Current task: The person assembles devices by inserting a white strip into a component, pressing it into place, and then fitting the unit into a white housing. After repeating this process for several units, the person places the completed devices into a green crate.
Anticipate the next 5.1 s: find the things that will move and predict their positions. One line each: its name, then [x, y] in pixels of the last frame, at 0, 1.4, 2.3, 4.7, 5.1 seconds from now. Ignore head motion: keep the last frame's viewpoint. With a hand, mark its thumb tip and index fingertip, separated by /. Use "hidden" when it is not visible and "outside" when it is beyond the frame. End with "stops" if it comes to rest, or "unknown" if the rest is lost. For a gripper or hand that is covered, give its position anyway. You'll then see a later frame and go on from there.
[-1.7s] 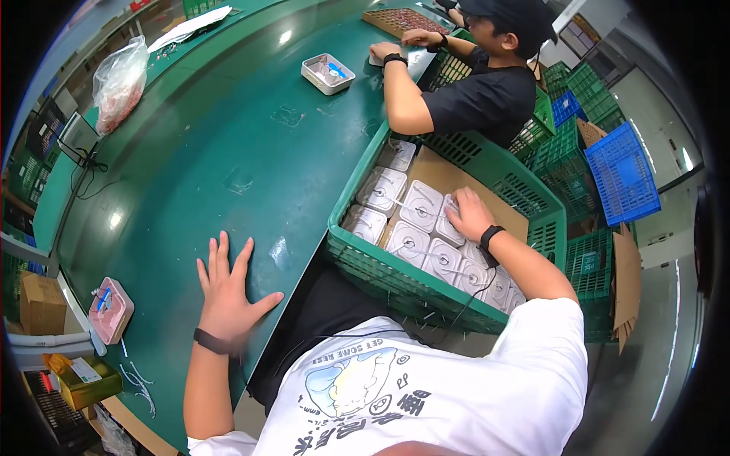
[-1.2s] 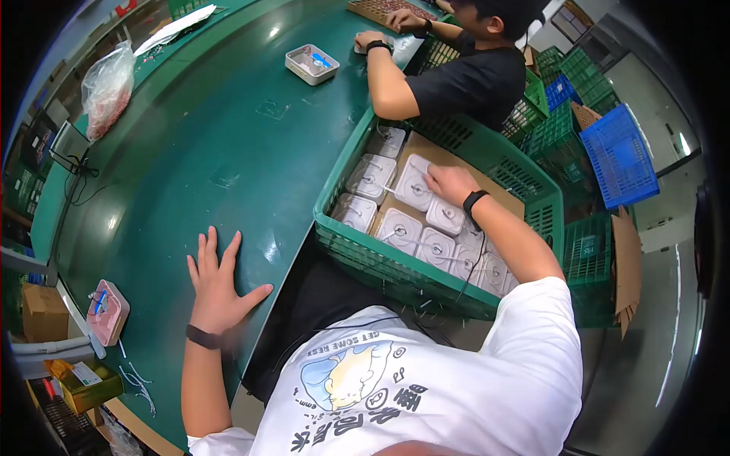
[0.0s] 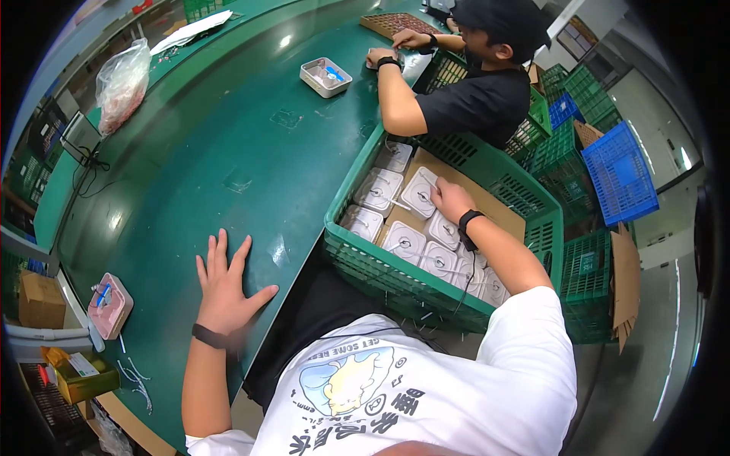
white square device: [445, 228] [230, 287] [157, 340] [165, 379] [165, 379]
white square device: [422, 192] [188, 254] [173, 346] stops
white square device: [379, 189] hidden [372, 190] [195, 299] [195, 299]
left hand: [272, 292]/[244, 241] [240, 313]/[201, 267] [195, 326]/[180, 302] [281, 340]/[266, 310] [284, 336]/[266, 305]
right hand: [432, 188]/[438, 190] [208, 230]/[193, 215] [375, 188]/[381, 168] [481, 196]/[485, 206] [459, 227]/[472, 225]

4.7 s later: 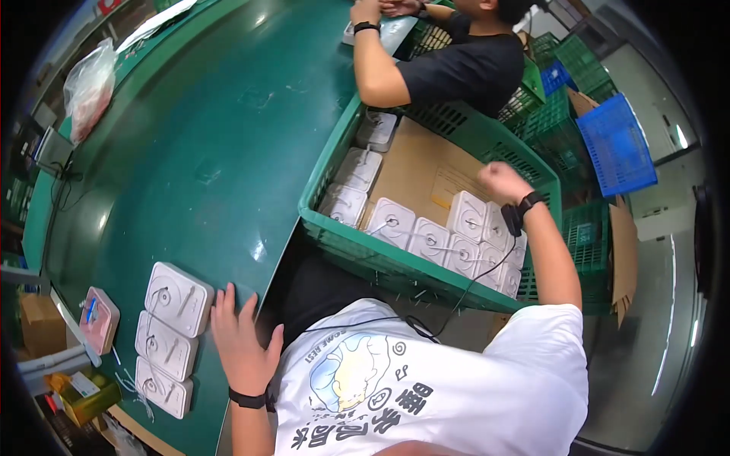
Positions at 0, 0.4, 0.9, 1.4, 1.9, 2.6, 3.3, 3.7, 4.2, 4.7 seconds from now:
white square device: [468, 215] [463, 215] [440, 154] [188, 231] [208, 246] [183, 243] [192, 240] stops
left hand: [270, 334]/[251, 305] [273, 329]/[251, 299] [282, 324]/[264, 298] [284, 319]/[267, 295] [279, 324]/[259, 298] [218, 270]/[212, 256] [176, 227]/[174, 226] stops
right hand: [475, 169]/[479, 180] [452, 202]/[466, 198] [446, 152]/[453, 135] [197, 182]/[193, 184] [231, 217]/[223, 208] [187, 211]/[183, 207] [188, 221]/[184, 212] [192, 214]/[188, 205] [187, 219]/[186, 206] [187, 220]/[184, 203]

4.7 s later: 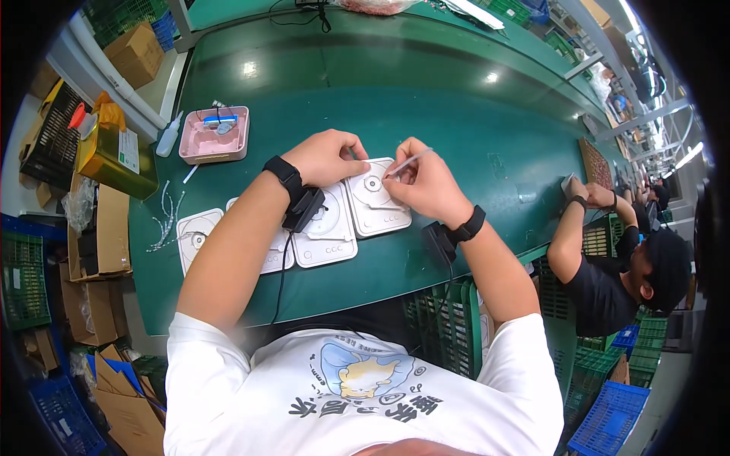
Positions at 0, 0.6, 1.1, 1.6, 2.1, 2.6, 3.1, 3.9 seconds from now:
right hand: [385, 179]/[397, 168] [388, 185]/[389, 178] [392, 184]/[396, 180] [388, 183]/[398, 179] [388, 183]/[397, 176] [387, 183]/[393, 170] [388, 179]/[391, 169] [381, 176]/[384, 156]

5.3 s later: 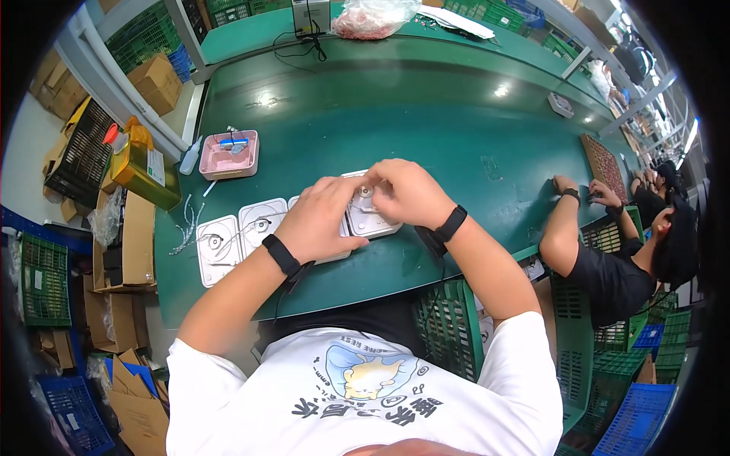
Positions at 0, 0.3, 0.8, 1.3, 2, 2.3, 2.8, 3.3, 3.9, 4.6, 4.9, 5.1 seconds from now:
white square device: [372, 205] [366, 207] [373, 207] [378, 204] [376, 205] [376, 204] [388, 210] [394, 202] [390, 205] stops
left hand: [361, 237]/[366, 181] [361, 237]/[363, 173] [367, 236]/[368, 174] [361, 237]/[369, 186] [368, 240]/[378, 199] [367, 228]/[377, 198] [383, 208]/[380, 203] [383, 204]/[379, 198] [385, 211]/[381, 211] [388, 238]/[381, 203] [386, 229]/[382, 201] [381, 214]/[378, 203]
right hand: [376, 196]/[370, 190] [359, 209]/[366, 202] [365, 207]/[372, 200] [389, 200]/[391, 195] [389, 199]/[389, 192] [392, 197]/[398, 187] [390, 200]/[405, 195] [394, 186]/[403, 192] [400, 192]/[403, 193] [398, 201]/[403, 194] [398, 200]/[399, 193] [398, 198]/[393, 192]

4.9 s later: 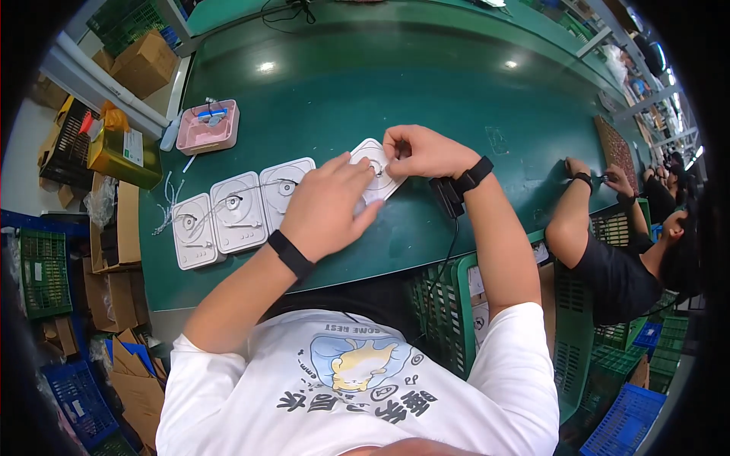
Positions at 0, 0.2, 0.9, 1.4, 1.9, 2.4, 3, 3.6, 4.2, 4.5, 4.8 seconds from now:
white square device: [285, 193] [285, 193] [285, 193] [285, 193] [285, 193] [297, 201] [318, 198] stops
white square device: [374, 174] [371, 180] [384, 173] [378, 172] [369, 148] [526, 132] [581, 170] stops
left hand: [374, 202]/[370, 171] [368, 186]/[366, 173] [373, 177]/[367, 171] [373, 195]/[360, 146] [344, 117]/[380, 121] [307, 231]/[292, 167] [322, 239]/[289, 150] [324, 238]/[288, 149] [323, 239]/[292, 153] stops
right hand: [390, 170]/[391, 162] [389, 168]/[384, 161] [390, 159]/[380, 153] [378, 167]/[385, 156] [376, 175]/[380, 87] [500, 124]/[542, 134] [322, 175]/[323, 160] [343, 186]/[342, 177] [345, 189]/[343, 180] [346, 181]/[346, 172] [348, 183]/[349, 172]

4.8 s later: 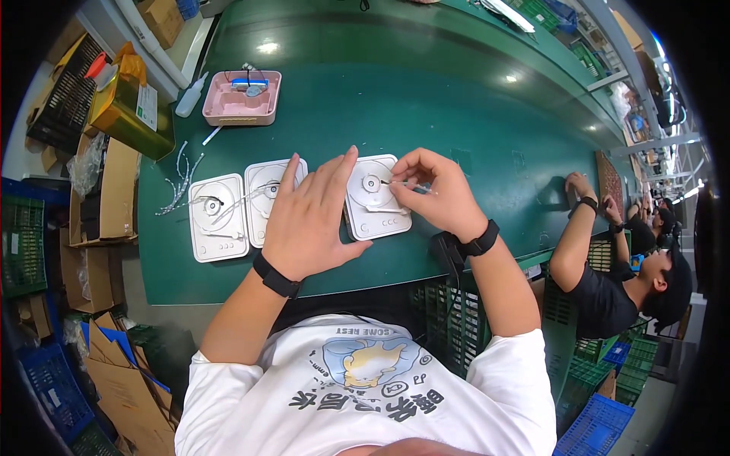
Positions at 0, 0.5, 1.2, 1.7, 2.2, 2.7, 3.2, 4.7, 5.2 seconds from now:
left hand: [359, 237]/[352, 147] [358, 237]/[354, 148] [357, 237]/[352, 151] [356, 237]/[353, 152] [359, 236]/[352, 153] [374, 196]/[361, 161] [348, 180]/[336, 180] [360, 237]/[370, 167] [361, 235]/[376, 190]
right hand: [392, 185]/[395, 174] [385, 184]/[391, 176] [384, 184]/[388, 170] [387, 180]/[386, 174] [384, 183]/[388, 169] [380, 174]/[383, 136] [390, 186]/[371, 166] [386, 202]/[388, 191] [390, 189]/[390, 175]

